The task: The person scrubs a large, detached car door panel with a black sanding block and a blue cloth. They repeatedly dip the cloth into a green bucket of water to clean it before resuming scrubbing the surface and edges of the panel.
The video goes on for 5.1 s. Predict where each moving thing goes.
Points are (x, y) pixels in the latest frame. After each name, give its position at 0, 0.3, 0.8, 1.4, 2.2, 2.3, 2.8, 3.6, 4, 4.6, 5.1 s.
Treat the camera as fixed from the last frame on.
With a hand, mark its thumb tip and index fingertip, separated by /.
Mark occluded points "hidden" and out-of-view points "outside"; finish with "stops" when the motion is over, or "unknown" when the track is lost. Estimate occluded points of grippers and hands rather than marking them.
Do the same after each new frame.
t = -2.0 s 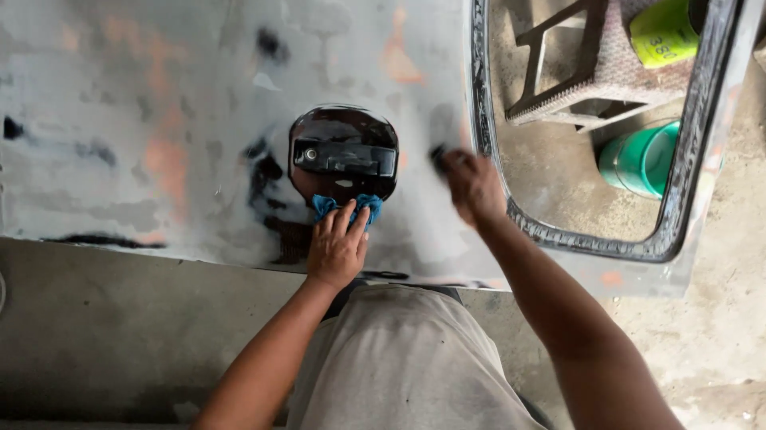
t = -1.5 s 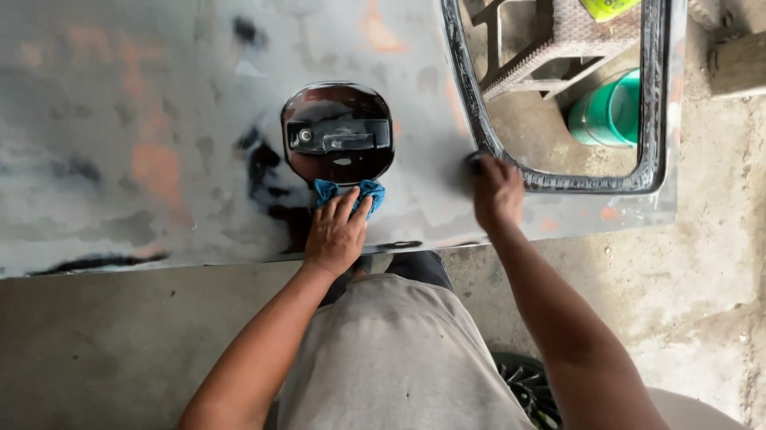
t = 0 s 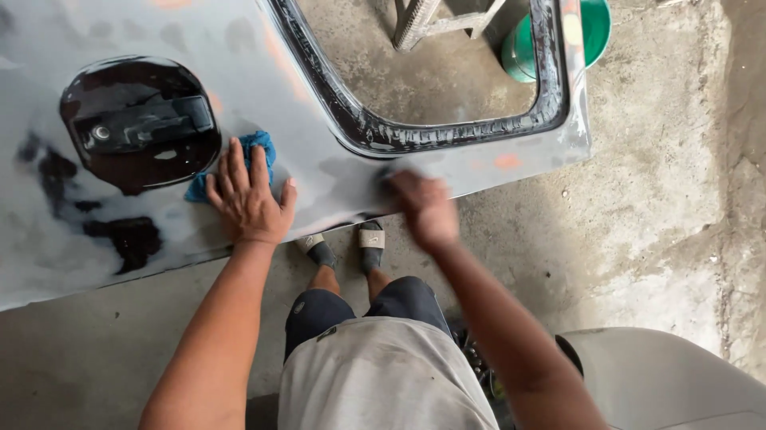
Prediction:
blue cloth: (237, 164) (239, 166) (238, 168) (237, 163) (235, 168) (237, 167) (237, 165) outside outside stops
black sanding block: (390, 179) (442, 167) (503, 158) (488, 154) (330, 174) (354, 153) (292, 155) outside outside outside outside
left hand: (291, 180)/(257, 144) (292, 180)/(258, 145) (294, 183)/(262, 147) (293, 182)/(261, 146) (289, 181)/(257, 147) (289, 181)/(258, 148) (277, 177)/(259, 143) (22, 43)/outside (31, 41)/outside (25, 38)/outside (25, 38)/outside
right hand: (409, 197)/(396, 176) (441, 176)/(438, 158) (498, 168)/(506, 153) (475, 168)/(484, 153) (340, 191)/(329, 169) (348, 179)/(346, 156) (306, 172)/(297, 143) (203, 16)/outside (200, 15)/outside outside outside

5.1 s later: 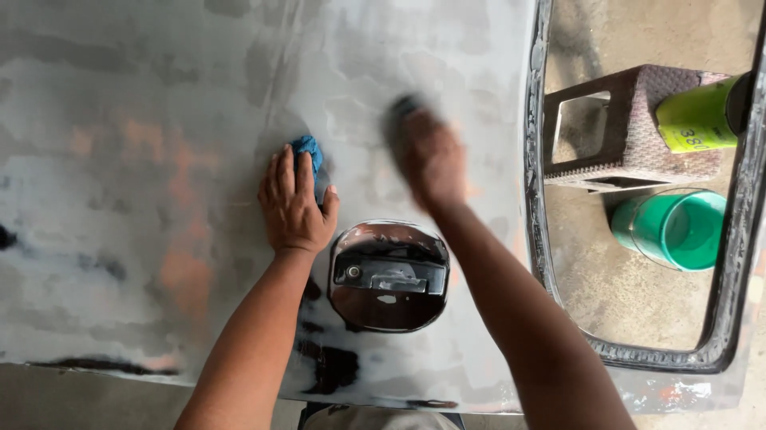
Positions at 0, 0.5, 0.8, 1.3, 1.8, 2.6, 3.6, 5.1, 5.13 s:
blue cloth: (306, 154) (305, 154) (306, 156) (276, 250) (242, 317) (304, 330) (298, 329) stops
black sanding block: (405, 113) (346, 148) (397, 115) (296, 241) (326, 324) (347, 356) (313, 369) (495, 332) (489, 332)
left hand: (332, 186)/(304, 150) (329, 184)/(301, 148) (332, 186)/(304, 150) (281, 282)/(272, 247) (247, 345)/(244, 311) (308, 358)/(305, 327) (290, 363)/(296, 332) stops
right hand: (409, 130)/(412, 127) (374, 175)/(374, 124) (393, 166)/(407, 111) (300, 286)/(298, 240) (304, 363)/(328, 320) (351, 402)/(357, 354) outside/(307, 375) (450, 348)/(493, 331) (442, 349)/(485, 331)

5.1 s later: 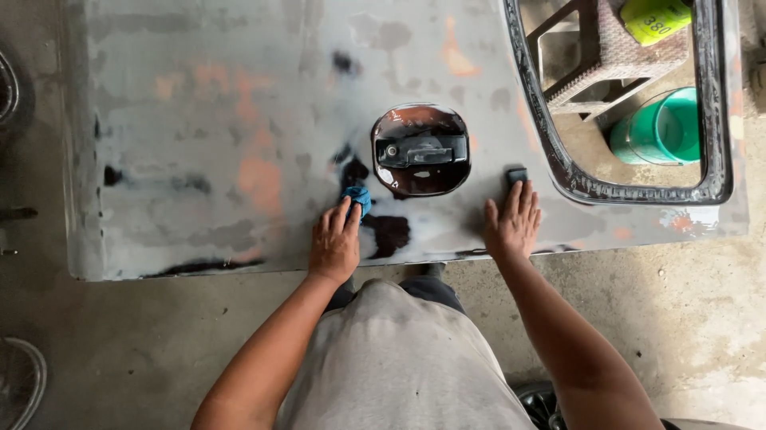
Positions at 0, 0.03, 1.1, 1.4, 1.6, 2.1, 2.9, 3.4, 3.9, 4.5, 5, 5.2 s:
blue cloth: (356, 201) (356, 201) (339, 154) (342, 145) (342, 144) (336, 104) (345, 9) (349, 8) (316, 17) (318, 11) stops
black sanding block: (516, 179) (511, 180) (385, 186) (490, 125) (452, 113) (474, 78) (370, 31) (485, 13) (359, 19) outside outside outside
left hand: (354, 234)/(356, 204) (354, 234)/(356, 204) (351, 184)/(338, 156) (360, 182)/(346, 147) (365, 180)/(346, 146) (357, 140)/(338, 104) (372, 45)/(344, 9) (374, 48)/(351, 8) (344, 41)/(314, 13) (351, 41)/(320, 8) (350, 44)/(320, 10) (353, 37)/(320, 3)
right hand: (482, 204)/(514, 181) (475, 206)/(508, 182) (399, 213)/(394, 187) (483, 151)/(489, 128) (433, 145)/(456, 120) (441, 112)/(471, 85) (387, 59)/(389, 16) (432, 56)/(459, 24) (367, 71)/(363, 29) (407, 6)/outside (403, 36)/(401, 6) (468, 19)/outside

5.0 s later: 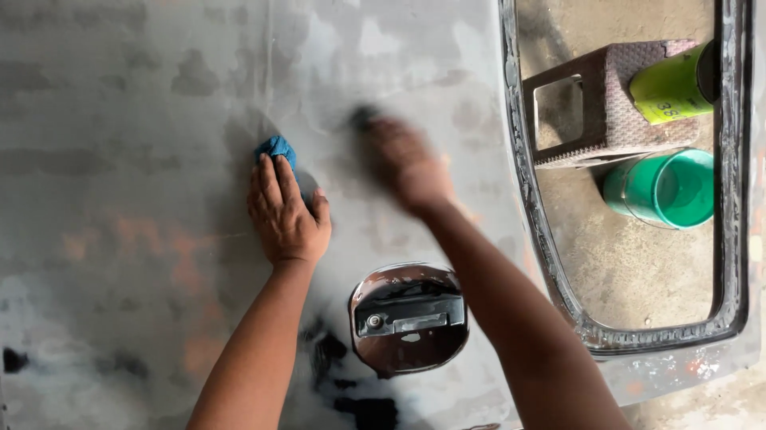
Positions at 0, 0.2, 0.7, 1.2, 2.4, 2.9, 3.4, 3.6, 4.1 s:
blue cloth: (276, 156) (279, 150) (504, 80) (275, 33) (267, 161) stops
black sanding block: (365, 119) (469, 115) (490, 120) (512, 126) (460, 107) (383, 116) (472, 69) (380, 93) (293, 119)
left hand: (318, 189)/(277, 155) (322, 180)/(277, 145) (521, 124)/(511, 80) (312, 62)/(267, 29) (302, 178)/(263, 148) stops
right hand: (386, 165)/(383, 128) (466, 150)/(479, 121) (478, 167)/(505, 143) (476, 156)/(508, 132) (437, 155)/(479, 113) (387, 171)/(390, 124) (428, 108)/(459, 74) (375, 154)/(389, 107) (320, 161)/(305, 125)

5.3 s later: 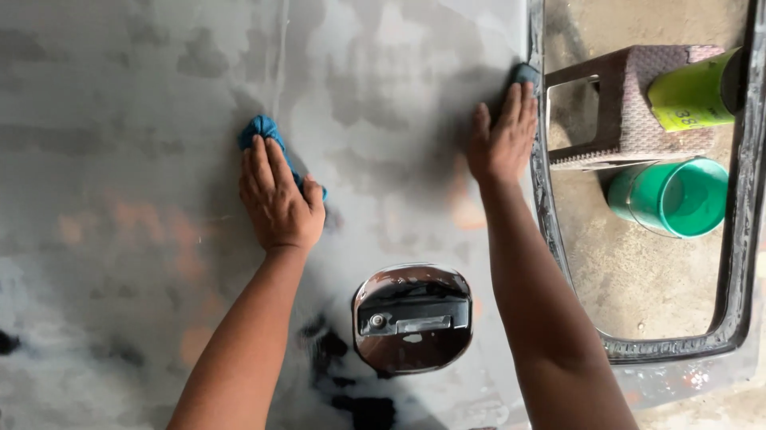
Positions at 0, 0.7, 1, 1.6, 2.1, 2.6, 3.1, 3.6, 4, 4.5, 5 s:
blue cloth: (270, 145) (270, 147) (272, 147) (306, 154) (304, 154) (304, 149) (301, 150) (301, 148) (314, 143) (544, 203) (519, 204)
black sanding block: (523, 79) (341, 173) (379, 141) (389, 136) (493, 94) (539, 133) (448, 101) (491, 157) (534, 248) (564, 272) (550, 234)
left hand: (311, 178)/(270, 142) (307, 176)/(267, 139) (313, 178)/(272, 141) (352, 202)/(320, 144) (337, 186)/(312, 139) (335, 185)/(312, 142) (332, 183)/(309, 140) (332, 180)/(311, 137) (368, 189)/(341, 144) (537, 234)/(548, 209) (519, 246)/(521, 216)
right hand: (476, 114)/(512, 87) (365, 233)/(351, 190) (390, 195)/(399, 156) (399, 200)/(397, 163) (449, 134)/(487, 106) (492, 154)/(535, 135) (415, 159)/(445, 116) (492, 190)/(493, 172) (527, 284)/(534, 265) (561, 298)/(569, 277) (542, 259)/(553, 236)

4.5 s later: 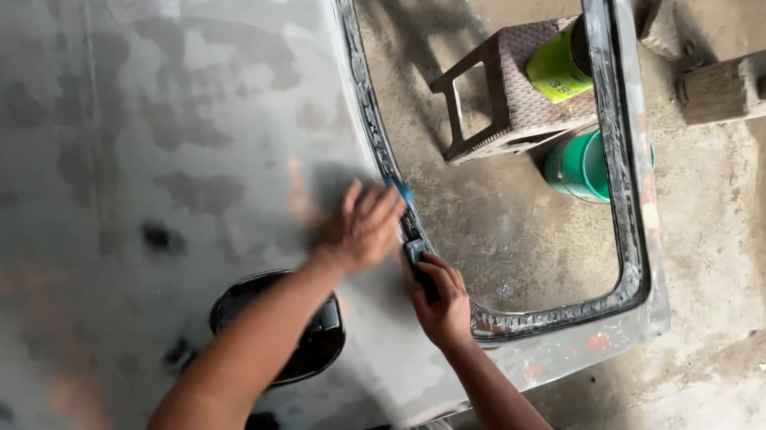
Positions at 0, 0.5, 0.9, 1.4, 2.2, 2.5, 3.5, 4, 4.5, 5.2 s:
blue cloth: (395, 196) (366, 202) (206, 147) (206, 149) (212, 152) (283, 172) stops
black sanding block: (419, 260) (397, 225) (358, 122) (375, 173) (405, 248) (366, 146) (357, 229) (321, 108) (355, 224) (376, 318)
left hand: (396, 227)/(401, 201) (374, 242)/(370, 213) (253, 167)/(211, 141) (254, 168)/(212, 141) (270, 177)/(231, 150) (328, 208)/(301, 174) stops
right hand: (420, 287)/(422, 265) (395, 251)/(398, 227) (360, 152)/(364, 127) (376, 194)/(377, 167) (408, 272)/(408, 252) (370, 178)/(369, 154) (379, 262)/(365, 242) (345, 126)/(332, 118) (368, 244)/(364, 235) (409, 324)/(388, 315)

